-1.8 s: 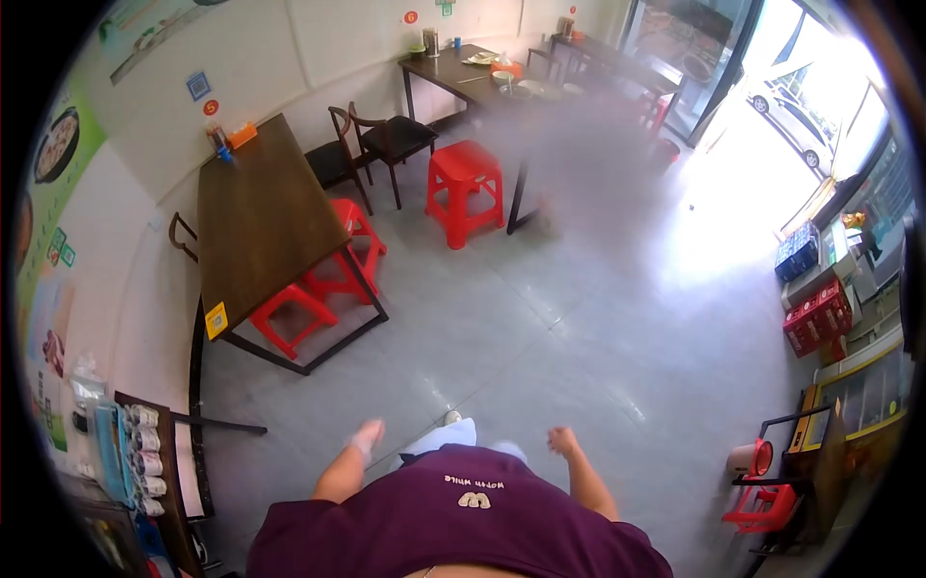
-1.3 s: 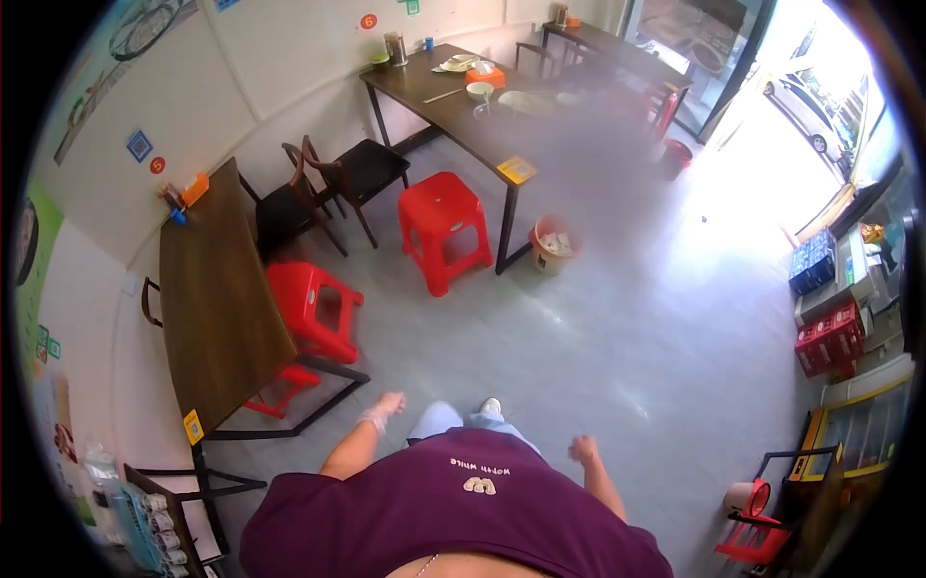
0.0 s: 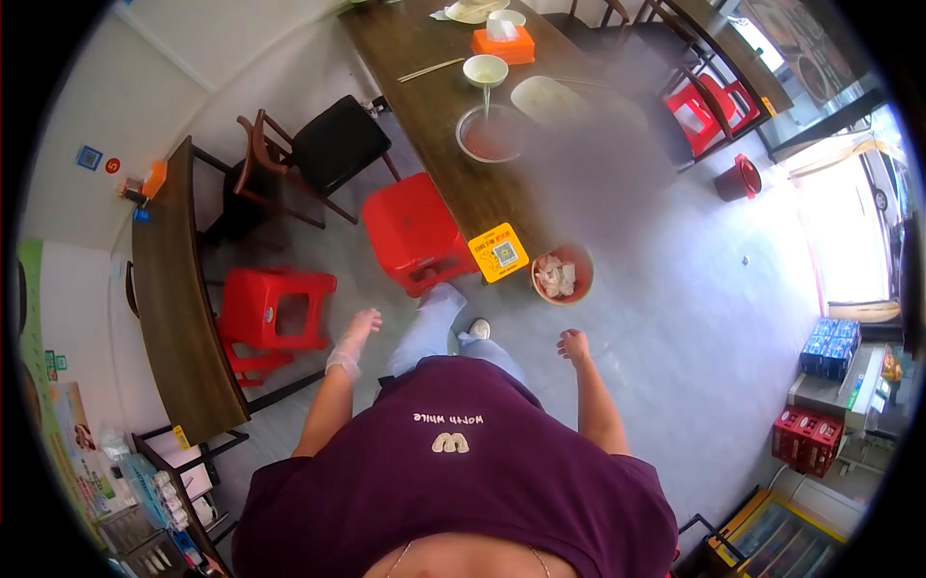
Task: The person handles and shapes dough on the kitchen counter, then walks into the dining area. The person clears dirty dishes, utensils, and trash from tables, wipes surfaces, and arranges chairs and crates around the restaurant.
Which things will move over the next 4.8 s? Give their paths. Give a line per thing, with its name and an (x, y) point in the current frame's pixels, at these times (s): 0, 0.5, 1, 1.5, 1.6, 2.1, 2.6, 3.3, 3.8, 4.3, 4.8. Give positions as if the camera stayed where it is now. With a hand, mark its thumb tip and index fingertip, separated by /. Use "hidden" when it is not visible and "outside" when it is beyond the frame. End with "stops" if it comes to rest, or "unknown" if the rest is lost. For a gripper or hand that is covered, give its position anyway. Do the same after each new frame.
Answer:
left hand: (372, 308)/(380, 314) (359, 357)/(368, 364) (365, 340)/(371, 345) (350, 325)/(356, 332) (356, 323)/(362, 330) (398, 265)/(399, 276) (472, 329)/(471, 337) (462, 367)/(463, 376) (396, 334)/(402, 342) (399, 212)/(411, 218) (426, 93)/(430, 97)
right hand: (563, 335)/(559, 337) (553, 315)/(550, 318) (540, 322)/(540, 326) (531, 290)/(529, 294) (543, 303)/(540, 307) (569, 374)/(564, 376) (624, 432)/(618, 433) (650, 374)/(643, 374) (581, 388)/(577, 390) (614, 296)/(609, 300) (617, 182)/(617, 184)

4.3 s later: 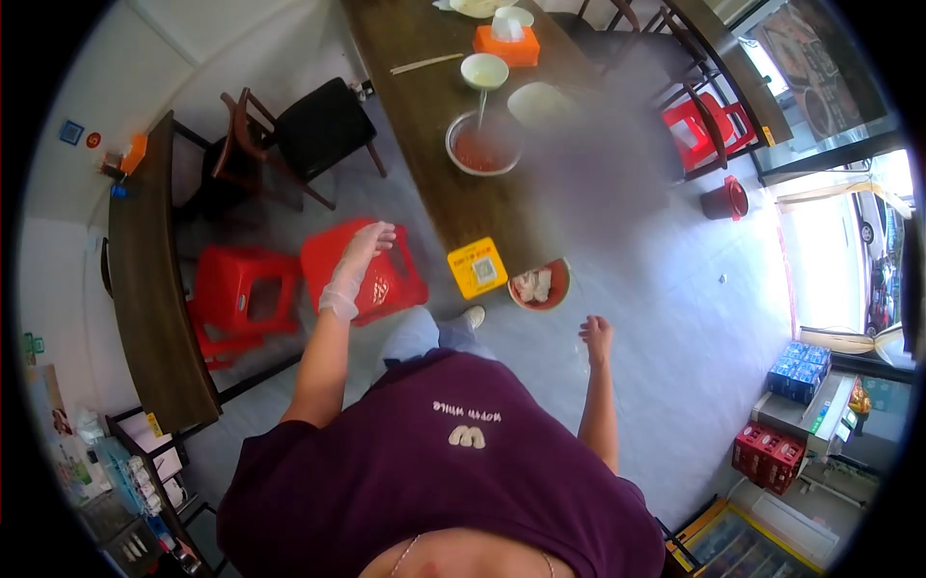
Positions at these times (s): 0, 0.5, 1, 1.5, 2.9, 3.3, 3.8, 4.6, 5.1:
white oblong plate: (477, 6) (477, 6) (477, 6) (477, 6) (520, 23) (565, 109) (556, 119) (547, 127) (547, 127)
pair of white soup spoons: (568, 134) (568, 134) (568, 134) (568, 134) hidden (616, 215) (600, 207) hidden hidden
wooden chopsticks: hidden hidden outside outside outside outside outside (557, 144) (572, 87)
left hand: (379, 223)/(392, 229) (419, 93)/(423, 97) (490, 65)/(487, 33) (468, 14)/(469, 26) (473, 6)/(471, 14) (534, 75)/(528, 81) (525, 85)/(518, 89) (551, 112)/(554, 112) (566, 67)/(572, 68)
right hand: (589, 319)/(584, 322) (608, 210)/(607, 211) (612, 151)/(614, 151) (622, 180)/(623, 183) (584, 171)/(586, 180) (609, 230)/(602, 236) (599, 215)/(593, 222) (624, 149)/(619, 160) (643, 164)/(634, 168)

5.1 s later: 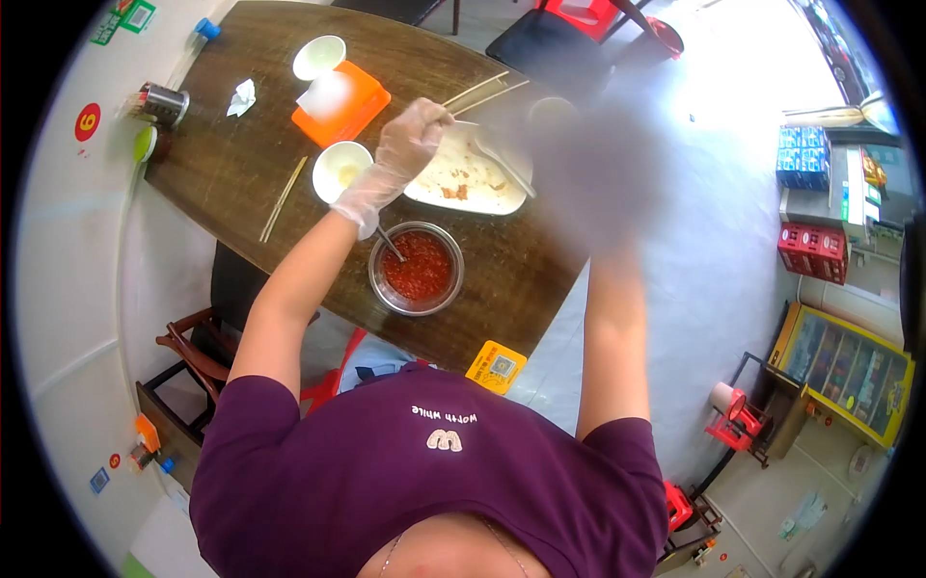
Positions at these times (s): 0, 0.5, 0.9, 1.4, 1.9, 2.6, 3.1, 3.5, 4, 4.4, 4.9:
small white bowl: (551, 116) (496, 148) (452, 176) (457, 169) stops
wooden chopsticks: (451, 105) (277, 156) (280, 174) (278, 168) (211, 106) (247, 93) (519, 256) (601, 316) hidden hidden hidden
wooden chopsticks: (282, 199) (290, 173) (284, 180) (288, 166) (217, 101) (252, 109) (505, 259) (589, 317) hidden hidden hidden
wooden chopsticks: (489, 92) (489, 92) (489, 92) (489, 92) (508, 82) (545, 63) (631, 369) (579, 327) hidden hidden hidden
crumpled white napkin: (242, 98) (242, 98) (242, 98) (242, 98) (240, 99) (271, 87) (491, 248) (579, 323) hidden hidden hidden
round waste bin with orange liner: hidden hidden hidden hidden hidden hidden (549, 268) (549, 268) (538, 261) (537, 270) (572, 298)
left hand: (434, 124)/(443, 120) (284, 180)/(271, 172) (278, 198)/(273, 194) (280, 195)/(273, 192) (228, 107)/(223, 114) (271, 96)/(277, 98) (647, 331)/(636, 325) (596, 312)/(594, 318) (531, 264)/(522, 258) (531, 291)/(523, 289) (655, 322)/(654, 318)
right hand: (589, 142)/(579, 146) (565, 147)/(558, 146) (479, 174)/(472, 174) (501, 111)/(497, 98) (483, 99)/(479, 94) (541, 116)/(546, 113) (654, 348)/(654, 345) (636, 386)/(637, 381) (564, 434)/(560, 434) (574, 423)/(570, 424) (630, 354)/(625, 351)

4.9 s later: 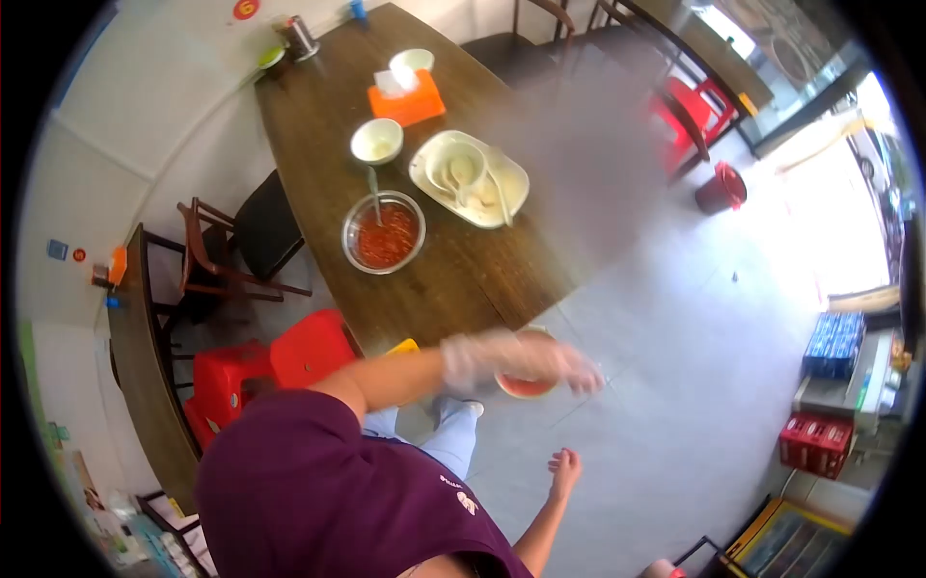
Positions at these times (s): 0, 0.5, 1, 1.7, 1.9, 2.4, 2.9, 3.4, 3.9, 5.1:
small white bowl with broth residue: (376, 142) (375, 141) (391, 46) (396, 53) (372, 38) (444, 127) (458, 155) (455, 153) (445, 147) (445, 147)
small white bowl: (412, 62) (412, 62) (412, 62) (405, 63) (379, 51) (447, 151) (457, 176) hidden hidden (453, 163)
pair of white soup spoons: (463, 176) (463, 176) (463, 176) (463, 176) (461, 175) (501, 200) (498, 200) (489, 201) (479, 203) (479, 203)
orange tissue box: (405, 97) (405, 97) (405, 97) (405, 97) (405, 97) (405, 97) (405, 97) (405, 97) (406, 93) (331, 57)
left hand: (580, 364)/(586, 370) (355, 138)/(358, 145) (372, 48)/(373, 56) (387, 62)/(395, 63) (362, 43)/(367, 46) (424, 109)/(434, 114) (443, 134)/(447, 132) (438, 140)/(448, 149) (406, 96)/(401, 85) (323, 59)/(324, 53)
right hand: (563, 452)/(559, 450) (528, 371)/(526, 369) (510, 377)/(510, 378) (468, 213)/(478, 218) (454, 180)/(460, 190) (493, 214)/(488, 220) (488, 213)/(499, 211) (465, 167)/(474, 168) (477, 207)/(492, 205) (527, 282)/(542, 282)

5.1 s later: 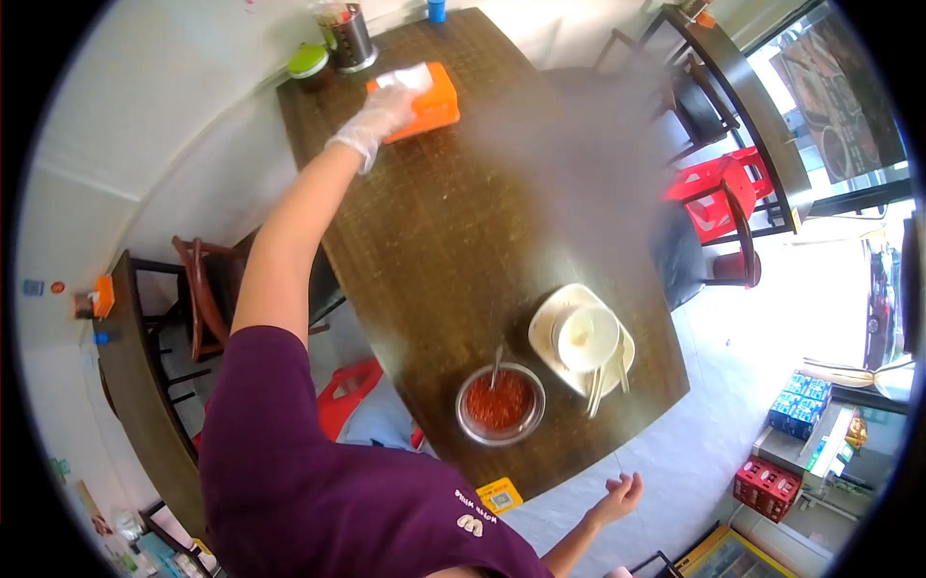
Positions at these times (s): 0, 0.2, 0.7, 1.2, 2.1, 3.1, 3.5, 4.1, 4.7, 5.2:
white oblong plate: (579, 341) (579, 341) (579, 341) (579, 341) (579, 341) (579, 341) (581, 343) (580, 343) (544, 312) (563, 329)
orange tissue box: (415, 101) (418, 52) (418, 32) stops
steel bowl of chili sauce: (499, 403) (499, 403) (499, 403) (499, 403) (499, 403) (503, 404) (491, 397) (501, 408) outside outside
left hand: (413, 115)/(411, 100) (419, 59)/(417, 47) (363, 52)/(360, 54) (328, 86)/(326, 82) (401, 150)/(400, 148) (468, 413)/(472, 405) (452, 408)/(457, 400) (453, 416)/(458, 410) outside outside
right hand: (629, 479)/(635, 473) (638, 463)/(644, 457) (650, 411)/(656, 406) (651, 389)/(657, 383) (646, 469)/(653, 461) (596, 475)/(591, 469) (616, 389)/(613, 381) (607, 385)/(607, 377) stops

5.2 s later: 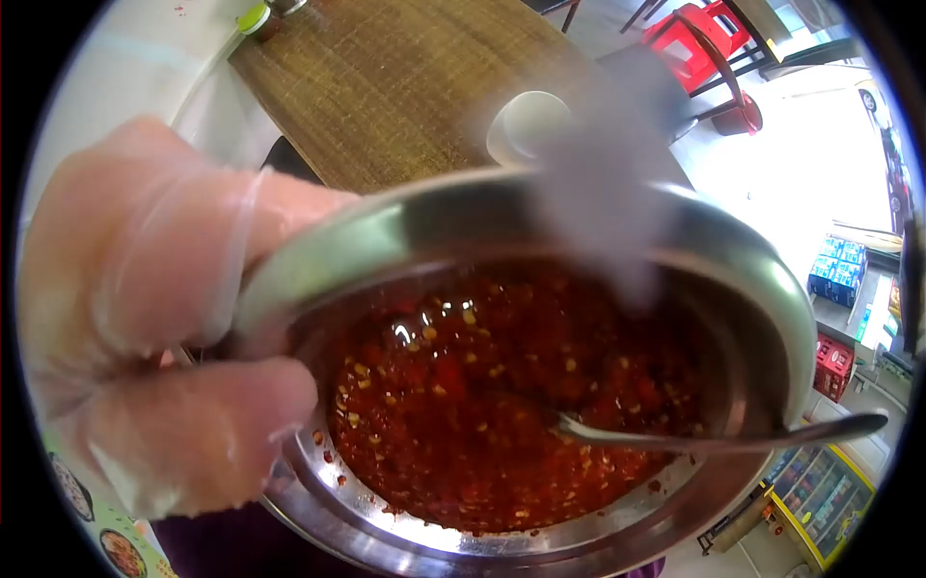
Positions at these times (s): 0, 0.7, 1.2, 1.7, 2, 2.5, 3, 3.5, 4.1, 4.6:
white oblong plate: (523, 138) (558, 153) (557, 151) (557, 151) (557, 151) (557, 151) (557, 151) (557, 151) (557, 151) hidden
steel bowl of chili sauce: (514, 379) (511, 214) (477, 234) (492, 261) (492, 261) (492, 261) (492, 261) (492, 261) (492, 261) hidden
left hand: (311, 414)/(373, 308) (416, 167)/(432, 153) (436, 255)/(443, 244) (483, 297)/(486, 286) (613, 337)/(612, 328) (782, 325)/(777, 324) (817, 301)/(812, 302) (817, 213)/(814, 215) (804, 163)/(801, 165) (740, 160)/(737, 164)
right hand: (593, 191)/(592, 184) (591, 193)/(591, 185) (647, 316)/(646, 311) (617, 470)/(613, 471) (634, 446)/(630, 444) (695, 444)/(692, 443) (745, 404)/(743, 406) (816, 294)/(814, 292) (802, 228)/(799, 228) (749, 194)/(747, 194)

